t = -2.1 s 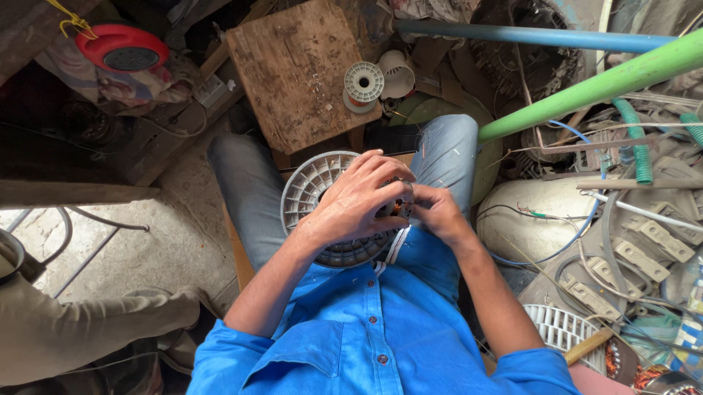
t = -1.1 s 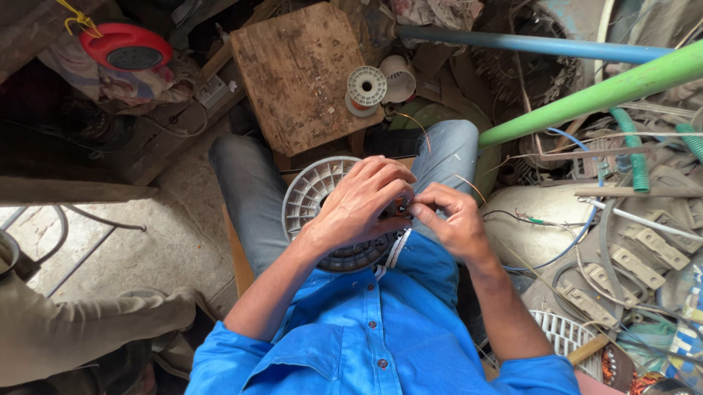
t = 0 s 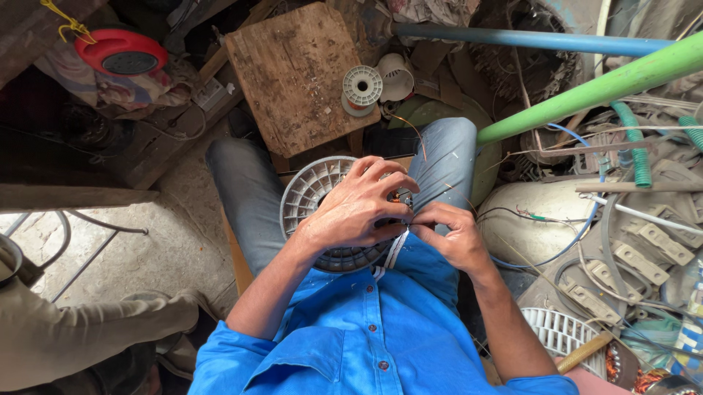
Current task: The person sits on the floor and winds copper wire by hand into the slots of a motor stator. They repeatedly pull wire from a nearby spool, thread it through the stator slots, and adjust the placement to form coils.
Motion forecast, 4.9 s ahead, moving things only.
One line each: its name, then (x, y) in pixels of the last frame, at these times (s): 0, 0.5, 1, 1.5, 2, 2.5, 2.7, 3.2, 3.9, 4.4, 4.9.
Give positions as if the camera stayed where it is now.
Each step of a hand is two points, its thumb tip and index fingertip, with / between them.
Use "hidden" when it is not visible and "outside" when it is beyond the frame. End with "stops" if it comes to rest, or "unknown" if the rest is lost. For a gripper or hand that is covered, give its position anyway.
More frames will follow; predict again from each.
thin copper wire strand: (412, 225) (412, 212) (412, 193) (414, 199) (411, 214) (414, 211) (412, 207) (417, 213) (415, 218) (417, 213) (416, 203)
left hand: (401, 234)/(408, 221) (404, 211)/(407, 189) (406, 207)/(407, 184) (401, 200)/(402, 183) (399, 199)/(407, 180) (397, 190)/(400, 171) (400, 191)/(396, 164) (395, 245)/(409, 191) (393, 243)/(411, 202) (392, 246)/(411, 210) (393, 248)/(408, 214)
right hand: (415, 231)/(414, 224) (408, 223)/(408, 217) (413, 199)/(410, 188) (416, 201)/(418, 194) (414, 219)/(414, 209) (421, 222)/(414, 210) (419, 217)/(414, 206) (417, 219)/(417, 211) (419, 224)/(418, 218) (420, 217)/(420, 213) (408, 210)/(406, 205)

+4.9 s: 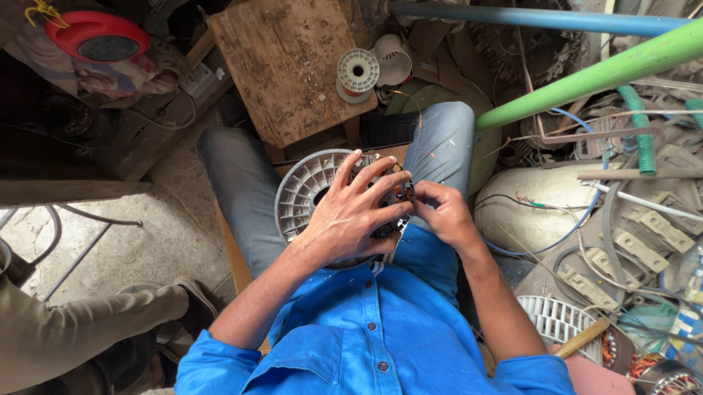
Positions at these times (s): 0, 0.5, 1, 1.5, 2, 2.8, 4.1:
motor stator with copper coils: (381, 197) (376, 196) (375, 196) (365, 203) (380, 196) (381, 198) (373, 197)
thin copper wire strand: (415, 195) (411, 169) (406, 192) (396, 210) (411, 215) (421, 204) (417, 185)
left hand: (391, 244)/(406, 210) (390, 241)/(404, 206) (389, 240)/(399, 202) (358, 182)/(352, 167) (410, 232)/(410, 198) (396, 219)/(410, 205) (387, 207)/(400, 188)
right hand: (407, 203)/(405, 198) (411, 169)/(415, 162) (409, 193)/(413, 190) (400, 214)/(398, 206) (412, 219)/(411, 209) (423, 210)/(424, 203) (419, 186)/(420, 181)

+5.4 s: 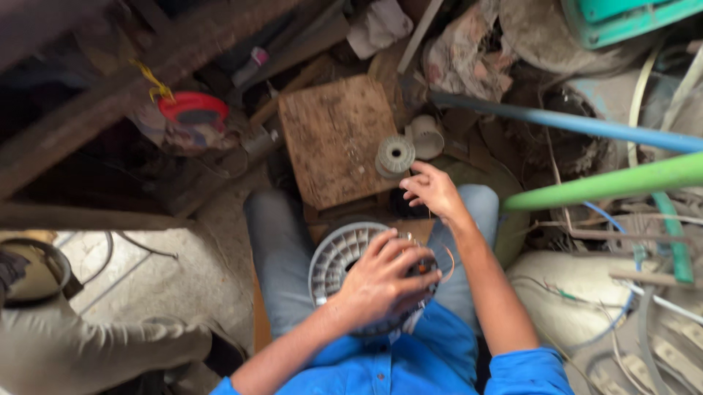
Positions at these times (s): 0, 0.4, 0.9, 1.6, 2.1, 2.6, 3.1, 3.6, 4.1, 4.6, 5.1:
thin copper wire strand: (428, 211) (430, 176) (453, 116) (494, 253) (531, 194) (443, 294) (438, 288) (438, 261) (439, 269) (447, 297) (444, 287)
left hand: (423, 297)/(437, 278) (428, 291)/(442, 267) (418, 299)/(432, 279) (426, 295)/(439, 278) (424, 298)/(437, 281) (431, 297)/(441, 276) (421, 296)/(436, 283) (414, 289)/(431, 274) (412, 284)/(431, 261) (418, 291)/(436, 285) (410, 295)/(434, 288)
right hand: (409, 181)/(412, 168) (415, 137)/(410, 132) (473, 132)/(465, 111) (529, 246)/(566, 220) (434, 296)/(433, 275) (446, 299)/(449, 291) (437, 292)/(442, 287) (438, 265)/(436, 259) (441, 274)/(440, 271) (450, 304)/(450, 293) (447, 293)/(447, 286)

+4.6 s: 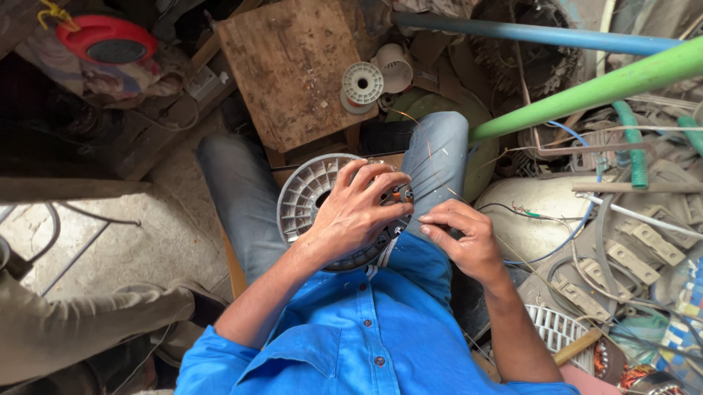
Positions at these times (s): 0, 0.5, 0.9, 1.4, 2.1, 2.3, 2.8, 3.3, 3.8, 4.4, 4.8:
thin copper wire strand: (421, 223) (417, 214) (410, 191) (411, 193) (419, 220) (414, 220) (412, 220) (410, 187) (409, 200) (412, 214) (410, 200)
left hand: (390, 220)/(408, 211) (383, 225)/(407, 214) (380, 225)/(403, 215) (387, 216)/(405, 194) (389, 228)/(407, 210) (391, 232)/(408, 213) (393, 234)/(406, 221) (390, 228)/(402, 216) (390, 213)/(406, 187) (393, 223)/(407, 210) (390, 216)/(406, 199)
right hand: (424, 229)/(424, 218) (421, 220)/(421, 213) (407, 199)/(404, 187) (413, 196)/(413, 190) (420, 225)/(421, 219) (415, 224)/(416, 220) (415, 226)/(414, 219) (414, 192)/(414, 187) (407, 204)/(409, 198) (413, 218)/(413, 211) (405, 211)/(403, 205)

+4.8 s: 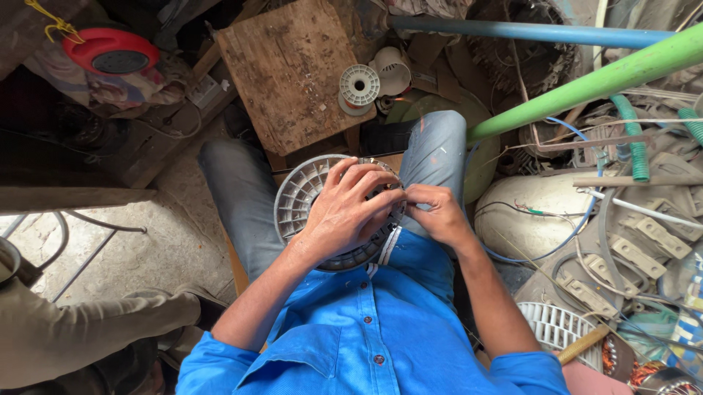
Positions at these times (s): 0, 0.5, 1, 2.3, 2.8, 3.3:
thin copper wire strand: (408, 197) (402, 180) (402, 200) (407, 139) (406, 77) (433, 75)
small white spool of copper wire: (359, 88) (359, 88) (359, 88) (359, 88) (352, 86) (308, 99)
left hand: (387, 213)/(402, 195) (380, 214)/(391, 196) (383, 210)/(395, 192) (390, 219)/(396, 207) stops
right hand: (403, 208)/(401, 203) (405, 189)/(404, 180) (402, 203)/(406, 199) (378, 93)/(374, 70) (357, 33)/(350, 32) (378, 54)/(369, 57)

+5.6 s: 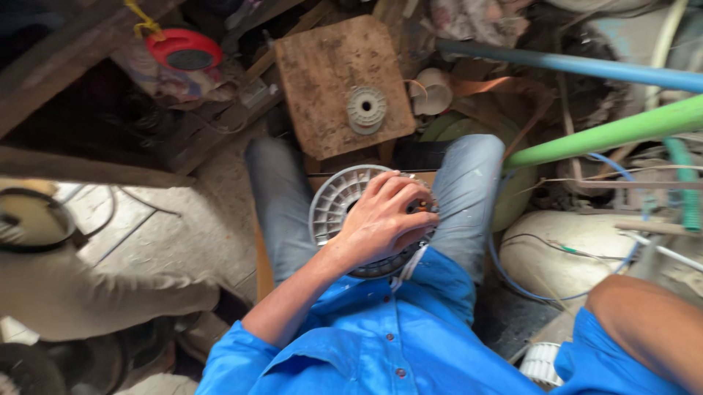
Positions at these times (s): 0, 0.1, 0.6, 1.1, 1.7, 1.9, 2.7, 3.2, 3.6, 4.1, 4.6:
thin copper wire strand: (494, 84) (459, 108) (444, 221) (441, 229) (440, 208) (442, 207) (437, 214) (431, 217) (427, 214) (446, 185) (433, 191)
left hand: (424, 233)/(435, 222) (424, 233)/(435, 222) (428, 229)/(437, 217) (422, 238)/(439, 226) (415, 233)/(433, 219) (418, 226)/(430, 212) (425, 223)/(435, 201) (423, 212)/(423, 190) (412, 214)/(428, 193) (414, 213)/(428, 193) (407, 231)/(429, 220)
right hand: outside outside (441, 238)/(445, 229) (446, 235)/(447, 226) (441, 214)/(441, 204) (446, 210)/(446, 202) (438, 220)/(435, 214) (432, 226)/(429, 216) (428, 222)/(426, 212) (452, 185)/(448, 182) (443, 191)/(438, 188)

